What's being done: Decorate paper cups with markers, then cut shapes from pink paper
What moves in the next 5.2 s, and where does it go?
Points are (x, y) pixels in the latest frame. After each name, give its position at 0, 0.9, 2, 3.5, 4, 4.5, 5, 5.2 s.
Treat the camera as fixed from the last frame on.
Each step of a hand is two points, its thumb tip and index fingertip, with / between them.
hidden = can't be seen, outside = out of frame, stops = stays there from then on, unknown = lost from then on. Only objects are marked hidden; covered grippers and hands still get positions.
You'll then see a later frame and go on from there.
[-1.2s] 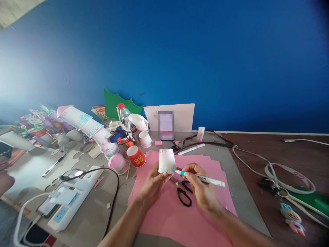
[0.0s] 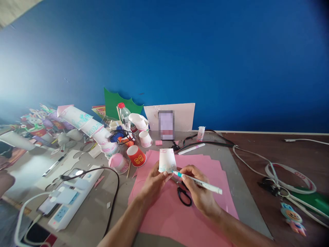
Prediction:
right hand: (182, 175)/(182, 178) (182, 174)/(183, 177) (185, 171)/(184, 174) (186, 171)/(185, 174) (185, 168)/(185, 171) (183, 173)/(182, 177) stops

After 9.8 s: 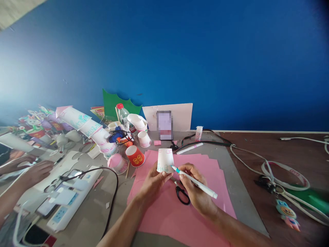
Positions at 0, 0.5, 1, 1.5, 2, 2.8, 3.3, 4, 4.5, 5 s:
white marker with teal tip: (194, 181) (194, 181) (195, 181) (195, 182) (195, 181) (198, 179) stops

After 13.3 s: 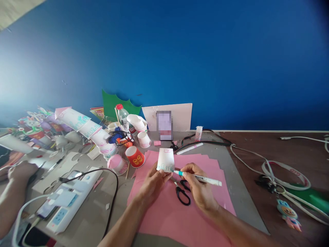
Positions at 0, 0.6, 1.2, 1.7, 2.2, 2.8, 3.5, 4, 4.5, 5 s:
white paper cup with teal and pink drawings: (166, 160) (165, 160) (165, 160) (165, 160) (165, 159) (165, 159) (165, 159) (165, 158) (164, 163) (175, 172)
white marker with teal tip: (198, 178) (199, 174) (199, 175) (198, 175) (199, 173) (198, 174) (198, 175) (199, 176) (196, 164) (193, 171)
left hand: (163, 169)/(166, 159) (163, 169)/(166, 158) (163, 168)/(166, 159) (163, 168)/(166, 158) (162, 167)/(168, 165) (162, 167)/(167, 160) (161, 167)/(167, 159) (158, 166)/(167, 165) (164, 176)/(166, 156) (178, 194)/(172, 160)

